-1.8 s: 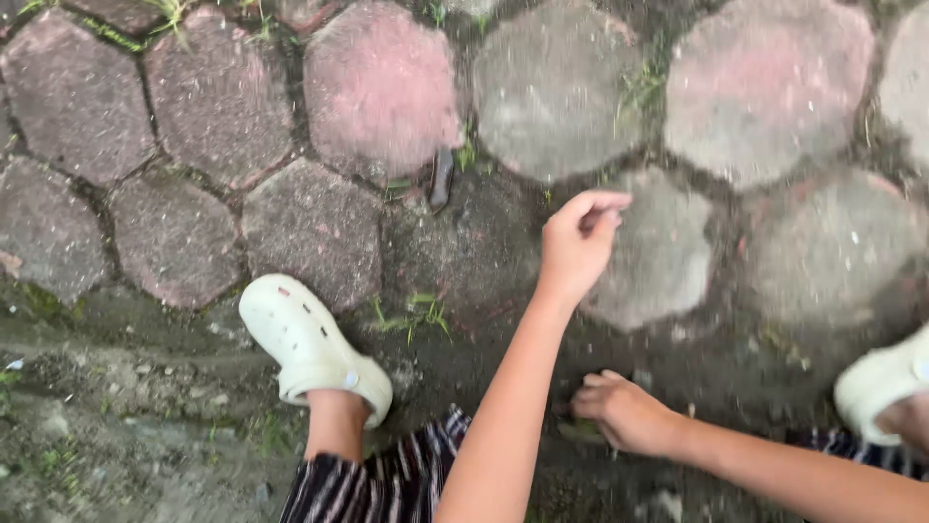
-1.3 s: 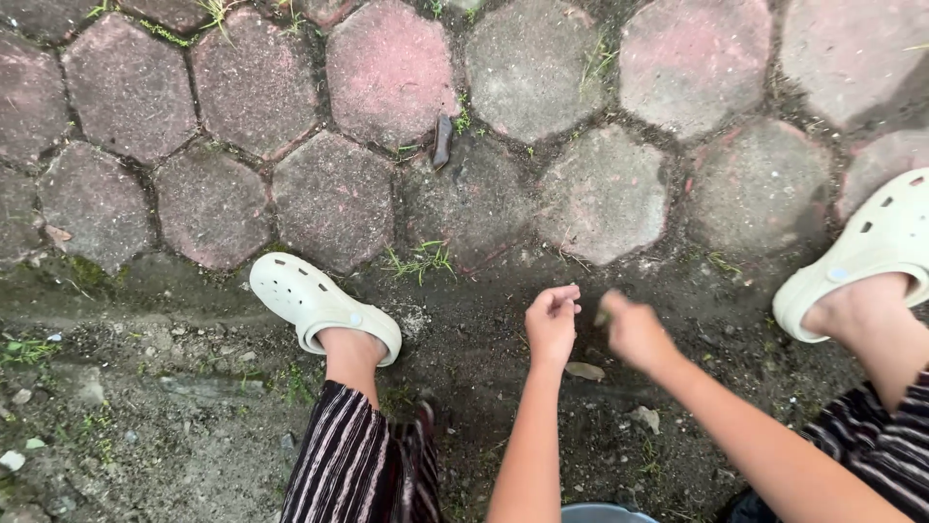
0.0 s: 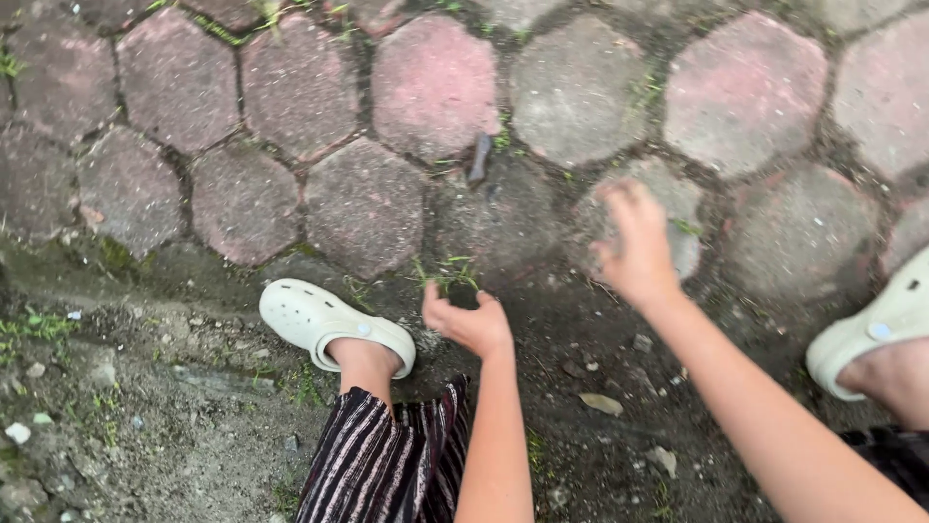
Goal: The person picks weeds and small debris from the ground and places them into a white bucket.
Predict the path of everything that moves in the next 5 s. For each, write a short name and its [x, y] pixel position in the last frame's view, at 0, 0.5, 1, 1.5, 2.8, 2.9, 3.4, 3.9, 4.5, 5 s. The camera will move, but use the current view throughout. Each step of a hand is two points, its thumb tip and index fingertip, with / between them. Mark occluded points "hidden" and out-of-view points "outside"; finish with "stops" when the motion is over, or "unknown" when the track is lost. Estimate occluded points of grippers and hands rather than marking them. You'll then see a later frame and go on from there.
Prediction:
long-bladed grass tuft: [453, 273] [449, 283] [439, 285] [434, 277] [551, 71] [551, 71] hidden hidden hidden hidden
left hand: [477, 295]/[430, 281] [441, 290]/[440, 281] [438, 291]/[434, 285] [414, 289]/[396, 275] [601, 215]/[589, 124] [612, 218]/[588, 139] [729, 193]/[652, 109] outside/[744, 287] outside/[466, 521] outside
right hand: [601, 243]/[608, 182] [464, 295]/[448, 272] [457, 288]/[453, 286] [454, 278]/[451, 273] [611, 190]/[633, 161] [621, 199]/[648, 158] [720, 129]/[709, 108] outside/[907, 150] outside/[831, 246] [330, 406]/[323, 311]

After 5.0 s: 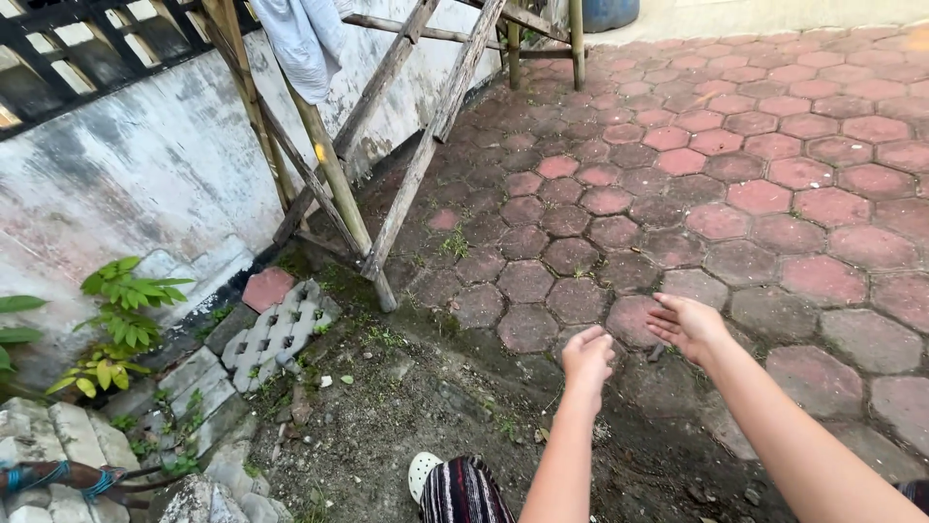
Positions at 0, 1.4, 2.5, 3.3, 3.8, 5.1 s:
left hand: [609, 338]/[602, 330] [489, 347]/[487, 344] [505, 424]/[504, 425] [536, 414]/[534, 412] [538, 422]/[536, 420] [473, 399]/[474, 392]
right hand: [664, 294]/[655, 295] [563, 337]/[558, 337] [526, 418]/[531, 426] [524, 399]/[537, 415] [533, 409]/[538, 414] [508, 391]/[507, 385]

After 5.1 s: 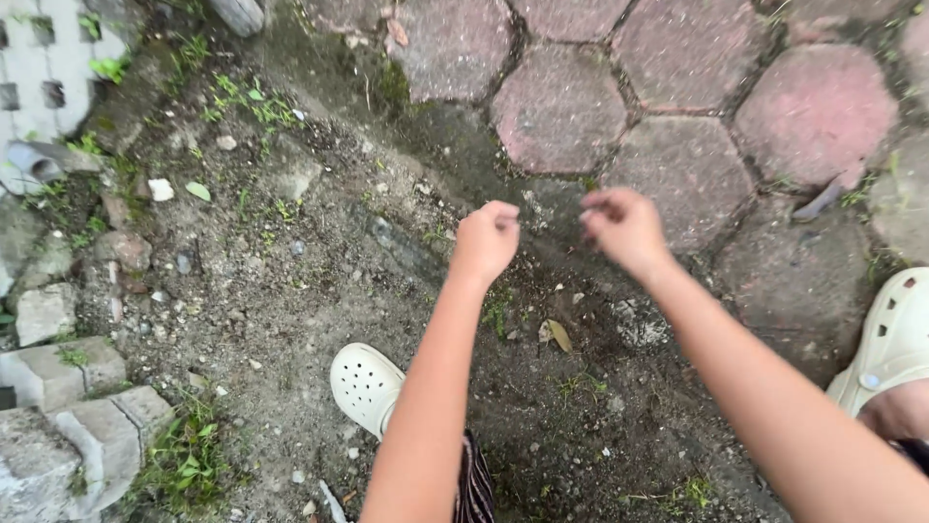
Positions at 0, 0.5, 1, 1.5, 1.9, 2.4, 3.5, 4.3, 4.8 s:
leafy weed clump with soil: [496, 312] [496, 312] [496, 312] [496, 312] [496, 312] [496, 312] [503, 301] [517, 285] [530, 258]
tiny green weed: [434, 235] [434, 235] [431, 237] [429, 239] [406, 246] [419, 232] hidden hidden hidden
left hand: [509, 225]/[514, 209] [442, 260]/[449, 255] [433, 251]/[451, 236] [419, 231]/[425, 228] [402, 253]/[401, 249] [418, 240]/[417, 237] [490, 305]/[498, 305] [503, 263]/[509, 266] [513, 257]/[519, 254]
right hand: [587, 218]/[585, 200] [525, 267]/[519, 261] [516, 268]/[507, 262] [515, 266]/[506, 263] [448, 262]/[441, 240] [441, 244]/[437, 238] [556, 273]/[547, 262] [507, 308]/[514, 276] [539, 306]/[538, 256]

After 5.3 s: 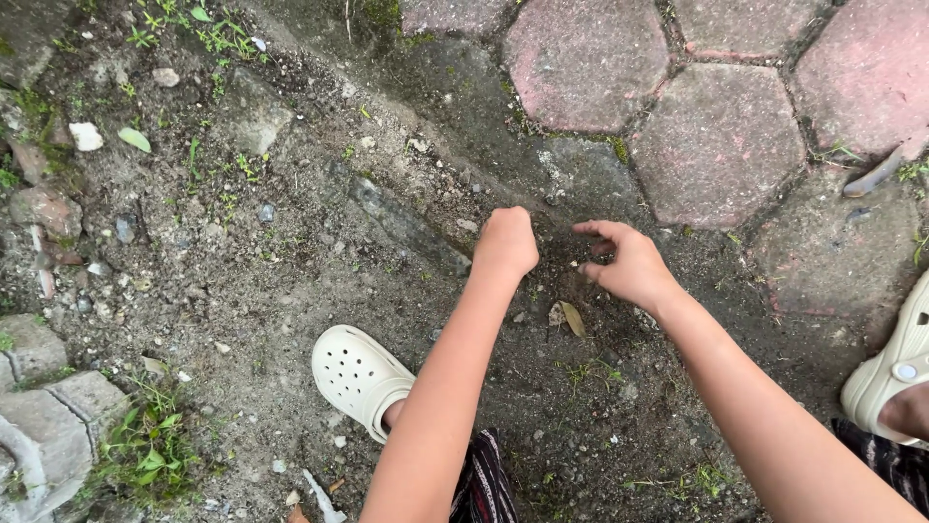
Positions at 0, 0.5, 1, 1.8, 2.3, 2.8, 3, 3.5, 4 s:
thin grass tuft: [592, 373] [592, 373] [592, 373] [574, 393] [590, 392] [583, 399] [578, 392] [614, 383] hidden
left hand: [515, 242]/[521, 238] [624, 138]/[605, 99] [615, 260]/[620, 232] [556, 371]/[557, 378] [582, 374]/[578, 379] [577, 384]/[578, 381] [576, 388]/[579, 383] [615, 369]/[615, 364] [668, 224]/[633, 184]
right hand: [584, 271]/[575, 227] [743, 54]/outside [608, 388]/[597, 345] [588, 392]/[582, 383] [614, 409]/[589, 396] [565, 366]/[583, 402] [574, 369]/[584, 380] [612, 353]/[608, 372] [762, 181]/[769, 130]

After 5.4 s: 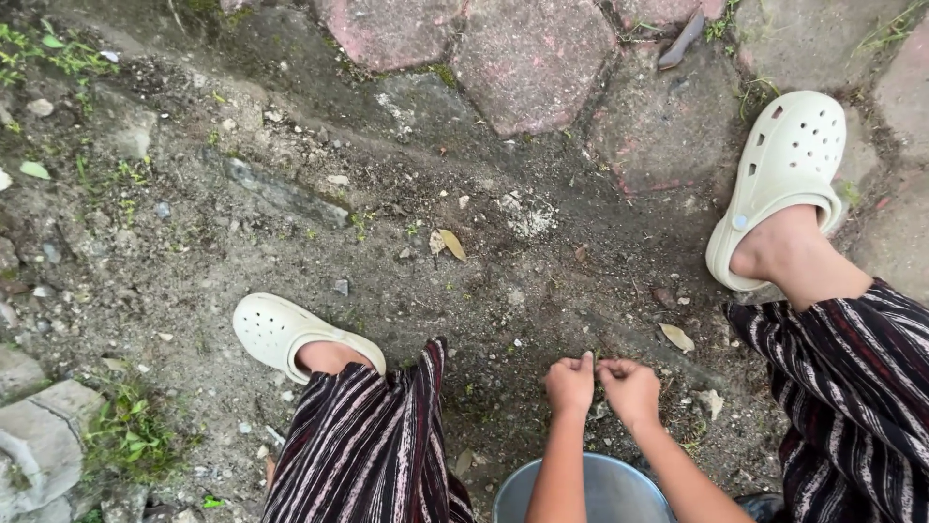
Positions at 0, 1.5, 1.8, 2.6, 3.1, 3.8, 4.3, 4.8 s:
yellow-green grass tuft: [597, 369] [568, 244] outside hidden hidden hidden hidden hidden
left hand: [589, 355]/[584, 368] [565, 250]/[565, 261] outside [523, 8]/outside unknown
right hand: [602, 369]/[603, 364] [566, 228]/[583, 255] outside outside unknown

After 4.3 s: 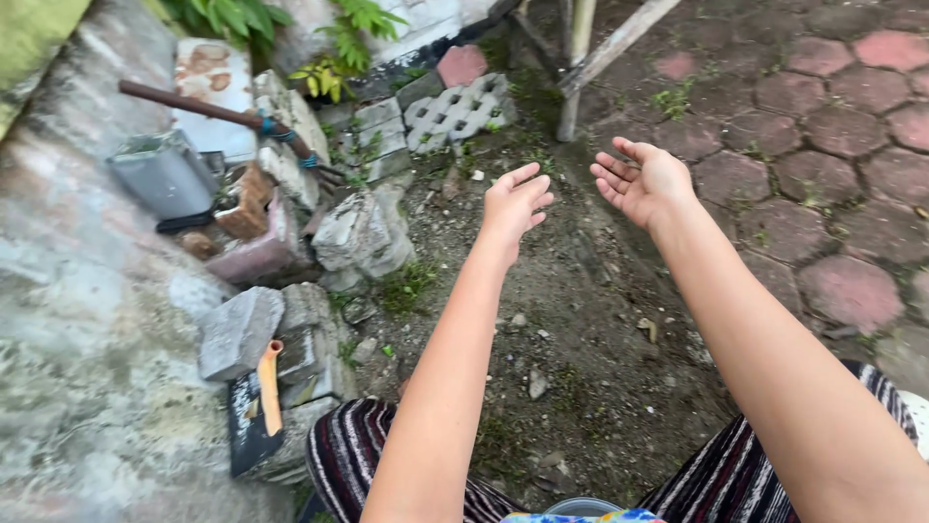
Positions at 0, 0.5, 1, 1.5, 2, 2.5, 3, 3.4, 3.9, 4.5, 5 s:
small dark weed with roots: hidden hidden hidden [470, 305] [470, 305] [471, 316] [467, 311] [467, 306] [468, 307] [437, 269] hidden
left hand: [544, 180]/[537, 168] [456, 210]/[452, 198] [443, 227]/[442, 218] [433, 306]/[434, 302] [448, 319]/[449, 318] [453, 324]/[455, 323] [472, 316]/[483, 324] [472, 317]/[478, 323] [477, 323]/[481, 324] [455, 288]/[458, 292] [407, 256]/[395, 252]
right hand: [633, 147]/[617, 144] [543, 170]/[530, 175] [518, 190]/[506, 195] [496, 276]/[494, 280] [464, 308]/[491, 298] [479, 319]/[488, 325] [478, 321]/[479, 325] [481, 306]/[484, 320] [477, 318]/[486, 322] [451, 274]/[458, 282] [428, 249]/[428, 243]

